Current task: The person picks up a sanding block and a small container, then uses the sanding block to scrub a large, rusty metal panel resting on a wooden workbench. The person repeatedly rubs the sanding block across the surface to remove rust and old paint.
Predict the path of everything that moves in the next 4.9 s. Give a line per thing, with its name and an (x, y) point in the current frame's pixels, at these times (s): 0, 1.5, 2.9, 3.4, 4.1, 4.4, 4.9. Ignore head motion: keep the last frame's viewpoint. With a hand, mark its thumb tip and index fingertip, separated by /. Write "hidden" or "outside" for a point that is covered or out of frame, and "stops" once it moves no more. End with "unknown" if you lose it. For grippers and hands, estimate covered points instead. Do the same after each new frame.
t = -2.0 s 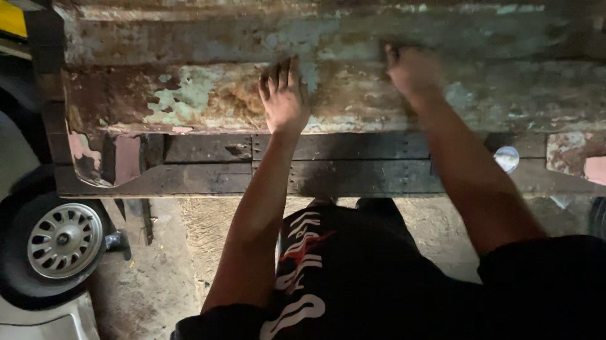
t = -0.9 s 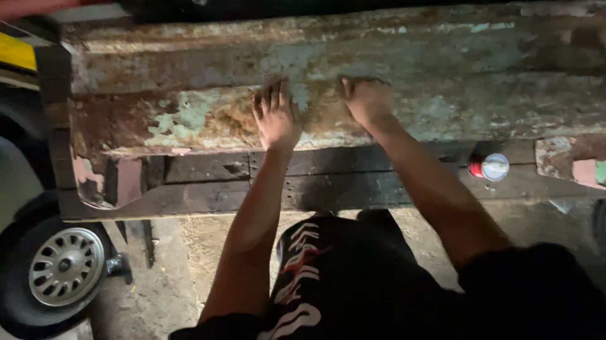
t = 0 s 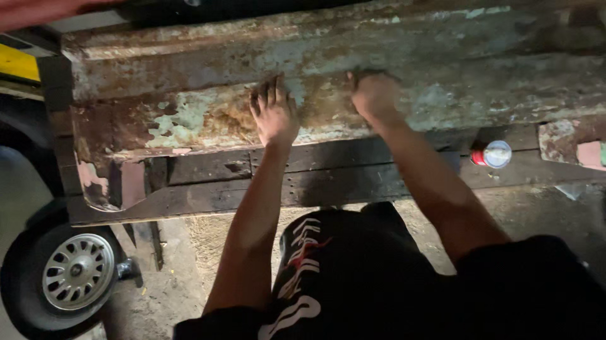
gray-green sanding pad: (373, 80) (361, 98) (345, 88) (326, 88) (340, 93) (322, 76) (326, 68)
left hand: (291, 96)/(279, 73) (290, 93)/(275, 70) (249, 101)/(227, 80) (249, 100)/(228, 80) stops
right hand: (359, 75)/(372, 86) (335, 101)/(349, 107) (323, 95)/(339, 110) (307, 97)/(317, 97) (320, 102)/(331, 106) (303, 81)/(315, 84) (310, 78)/(324, 88)

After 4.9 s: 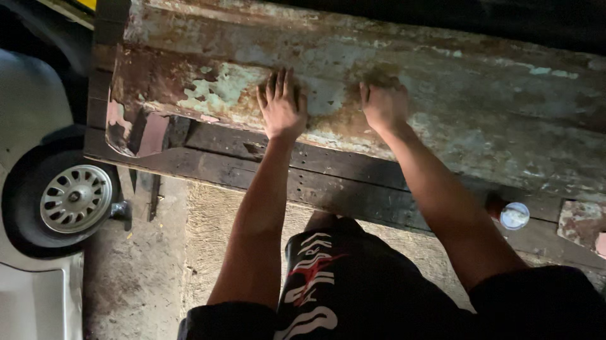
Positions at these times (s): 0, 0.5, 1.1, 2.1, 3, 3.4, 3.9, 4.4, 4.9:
gray-green sanding pad: (382, 85) (370, 76) (360, 99) (364, 116) (390, 109) (389, 89) (397, 96) (387, 101) (388, 113)
right hand: (363, 91)/(373, 103) (350, 78)/(359, 83) (341, 101)/(347, 111) (342, 114)/(348, 110) (367, 113)/(377, 111) (370, 89)/(380, 91) (376, 98)/(385, 107) (367, 104)/(374, 111) (367, 117)/(374, 118)

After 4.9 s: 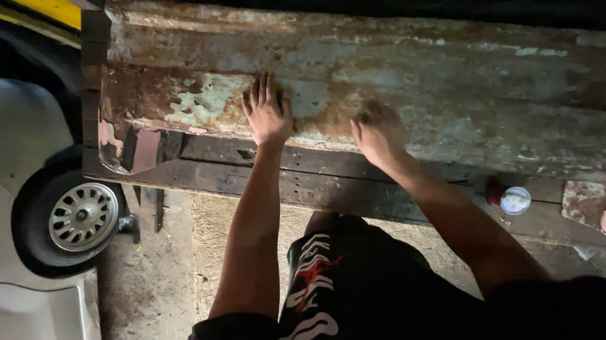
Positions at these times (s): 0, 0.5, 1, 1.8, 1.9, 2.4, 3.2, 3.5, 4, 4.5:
gray-green sanding pad: (374, 115) (380, 122) (388, 125) (394, 84) (386, 121) (366, 124) (369, 81) (361, 115) (359, 106) (358, 99)
left hand: (285, 97)/(270, 73) (283, 96)/(268, 73) (282, 99)/(267, 75) (285, 97)/(270, 72) (285, 96)/(270, 73) (284, 97)/(268, 73) (299, 105)/(287, 74) (296, 108)/(290, 77) (294, 107)/(289, 80) (295, 109)/(291, 82)
right hand: (354, 120)/(361, 121) (361, 122)/(370, 124) (367, 123)/(377, 124) (374, 84)/(379, 94) (366, 118)/(378, 126) (347, 121)/(359, 131) (351, 79)/(362, 98) (341, 112)/(351, 108) (335, 103)/(351, 105) (338, 93)/(349, 100)

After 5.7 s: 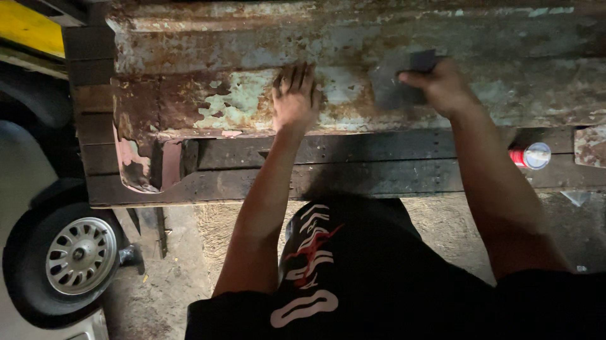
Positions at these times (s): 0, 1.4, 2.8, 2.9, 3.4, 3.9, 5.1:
gray-green sanding pad: (409, 76) (374, 77) (383, 73) (385, 72) (389, 74) (387, 110) (402, 79)
right hand: (401, 79)/(402, 75) (357, 94)/(364, 70) (364, 91)/(371, 67) (366, 88)/(372, 65) (370, 88)/(377, 65) (369, 133)/(374, 108) (382, 90)/(388, 66)

